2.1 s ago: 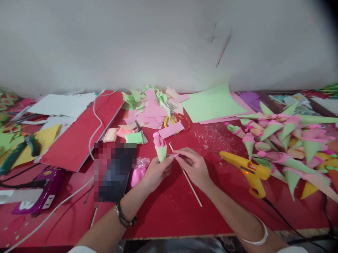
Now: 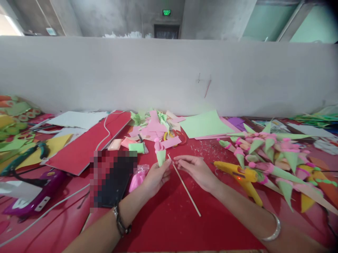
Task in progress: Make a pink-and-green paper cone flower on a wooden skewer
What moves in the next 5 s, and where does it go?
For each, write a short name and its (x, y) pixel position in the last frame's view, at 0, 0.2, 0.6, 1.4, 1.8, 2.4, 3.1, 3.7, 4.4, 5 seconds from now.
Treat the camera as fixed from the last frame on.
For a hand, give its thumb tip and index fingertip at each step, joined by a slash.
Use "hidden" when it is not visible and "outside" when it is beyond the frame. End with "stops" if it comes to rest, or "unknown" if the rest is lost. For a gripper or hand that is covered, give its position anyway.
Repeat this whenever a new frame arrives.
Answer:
pink-and-green paper cone flower: (161, 155) (161, 156) (163, 156) (171, 162) (171, 162) (180, 166) (182, 168) (175, 162) (176, 162) (180, 166)
small piece of pink clay: (176, 161) (178, 162) (183, 161) (185, 162) (186, 159) (184, 163) hidden hidden hidden hidden
left hand: (173, 159)/(170, 166) (174, 160)/(172, 167) (176, 162)/(170, 169) (182, 170)/(176, 177) (183, 170)/(176, 176) (188, 175)/(183, 183) (192, 180)/(190, 187) (184, 171)/(176, 180) (185, 169)/(177, 180) (177, 165)/(184, 179)
right hand: (179, 161)/(174, 158) (180, 160)/(175, 163) (184, 160)/(180, 159) (184, 162)/(187, 164) (188, 160)/(185, 157) (187, 165)/(182, 165) (185, 166)/(187, 161) (184, 169)/(183, 158) (186, 166)/(185, 166) (187, 162)/(186, 162)

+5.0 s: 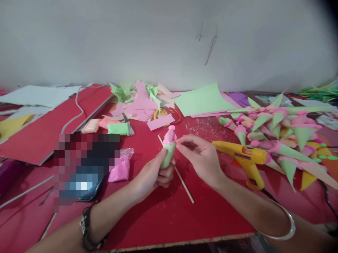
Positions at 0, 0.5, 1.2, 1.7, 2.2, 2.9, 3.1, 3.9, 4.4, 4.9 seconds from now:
pink-and-green paper cone flower: (169, 149) (170, 152) (172, 151) (168, 144) (166, 144) (167, 142) (166, 142) (178, 157) (179, 152) (174, 151)
plastic bag of pink clay: (120, 167) (120, 167) (120, 167) (120, 167) (120, 167) (120, 167) (120, 167) (120, 167) (131, 169) (141, 172)
left hand: (165, 149)/(174, 164) (169, 152)/(175, 169) (170, 153)/(175, 169) (169, 153)/(169, 167) (168, 156)/(172, 159) (167, 155)/(167, 158) (166, 154)/(166, 158) (171, 157)/(169, 166) (144, 157)/(138, 155) (143, 174)/(140, 167)
right hand: (178, 145)/(177, 144) (175, 148)/(170, 145) (175, 146)/(178, 139) (199, 134)/(203, 151) (198, 141)/(196, 163) (195, 145)/(189, 161) (190, 145)/(186, 156) (170, 153)/(168, 147) (175, 152)/(173, 140) (177, 153)/(171, 148)

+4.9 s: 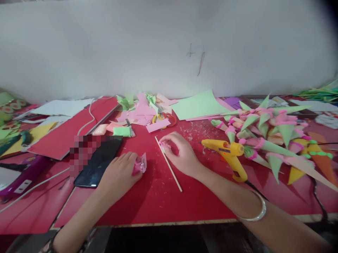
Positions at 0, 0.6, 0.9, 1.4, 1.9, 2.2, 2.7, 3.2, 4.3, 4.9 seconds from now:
pink-and-green paper cone flower: (166, 148) (171, 155) (171, 155) (171, 155) (171, 155) (171, 155) (171, 155) (169, 153) (156, 142) (157, 142)
plastic bag of pink clay: (139, 165) (154, 147) (154, 149) (154, 149) (145, 143) (140, 140) (137, 140) stops
left hand: (140, 167)/(138, 162) (155, 152)/(158, 136) (157, 153)/(161, 135) (154, 155)/(161, 138) (147, 149)/(149, 130) (141, 145)/(142, 131) (152, 151)/(152, 136) (167, 158)/(159, 161) (158, 145)/(162, 142) (156, 148)/(161, 139)
right hand: (166, 147)/(161, 143) (160, 152)/(156, 147) (160, 155)/(154, 154) (159, 155)/(155, 155) (166, 140)/(167, 140) (164, 142)/(163, 141) (167, 139)/(166, 142) (166, 143)/(166, 142) (165, 145)/(161, 141) (166, 142)/(166, 143)

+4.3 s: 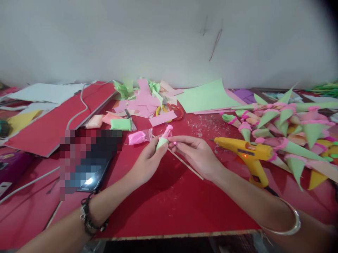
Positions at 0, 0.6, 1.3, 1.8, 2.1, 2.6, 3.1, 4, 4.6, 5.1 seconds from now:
pink-and-green paper cone flower: (164, 139) (164, 139) (162, 146) (165, 150) (168, 151) (168, 150) (168, 150) (148, 169) stops
plastic bag of pink clay: (139, 138) (139, 138) (139, 138) (139, 138) (139, 138) (139, 138) (139, 138) (147, 137) (148, 136) (161, 146)
left hand: (167, 144)/(170, 139) (164, 147)/(168, 135) (171, 147)/(167, 138) (173, 148)/(174, 147) (178, 151)/(178, 148) (177, 151)/(176, 147) (177, 153)/(177, 148) (158, 140)/(153, 144) (150, 141)/(148, 128) (161, 150)/(164, 127)
right hand: (176, 144)/(171, 139) (178, 140)/(177, 141) (178, 141)/(175, 137) (175, 146)/(174, 146) (173, 149)/(170, 148) (175, 146)/(172, 146) (174, 145)/(176, 142) (178, 140)/(178, 142) (176, 142)/(175, 143) (176, 148)/(173, 144)

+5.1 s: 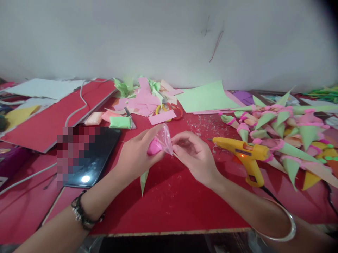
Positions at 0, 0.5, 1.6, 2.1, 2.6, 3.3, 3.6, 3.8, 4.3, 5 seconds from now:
pink-and-green paper cone flower: (144, 180) (144, 180) (144, 180) (144, 180) (144, 180) (144, 180) (144, 180) (152, 171) (144, 169) (153, 149)
plastic bag of pink clay: (160, 143) (161, 146) (164, 155) (148, 136) (138, 131) (131, 125) (136, 129) stops
small piece of pink clay: hidden hidden hidden (179, 131) (177, 137) (185, 141) (176, 137) (173, 138) (175, 142) (173, 141)
left hand: (160, 148)/(163, 126) (163, 152)/(166, 133) (167, 159)/(167, 143) (151, 140)/(145, 126) (141, 136)/(133, 114) (136, 129)/(135, 113) (155, 143)/(151, 135) (161, 155)/(152, 138) (154, 152)/(155, 135) (154, 133)/(153, 123)
right hand: (175, 146)/(172, 143) (171, 148)/(166, 148) (164, 156)/(161, 157) (185, 130)/(181, 132) (181, 134)/(180, 137) (182, 133)/(182, 135) (177, 137)/(177, 133) (177, 138)/(177, 136) (176, 138)/(176, 134) (175, 141)/(173, 136)

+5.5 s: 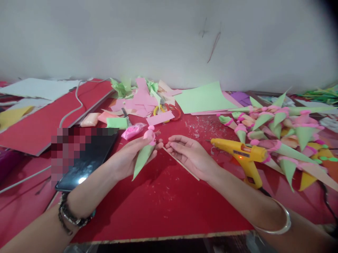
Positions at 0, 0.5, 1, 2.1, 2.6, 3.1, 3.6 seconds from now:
pink-and-green paper cone flower: (144, 151) (141, 151) (140, 151) (143, 150) (158, 152) (161, 156) (164, 157)
left hand: (152, 136)/(157, 137) (149, 129)/(159, 135) (149, 129)/(158, 133) (150, 132)/(155, 135) (159, 141)/(162, 141) (164, 145)/(167, 142) (166, 150)/(171, 144)
right hand: (172, 144)/(171, 141) (170, 147)/(167, 143) (171, 144)/(167, 145) (171, 144)/(168, 146) (171, 145)/(170, 143) (167, 150)/(168, 149) (166, 150)/(171, 150)

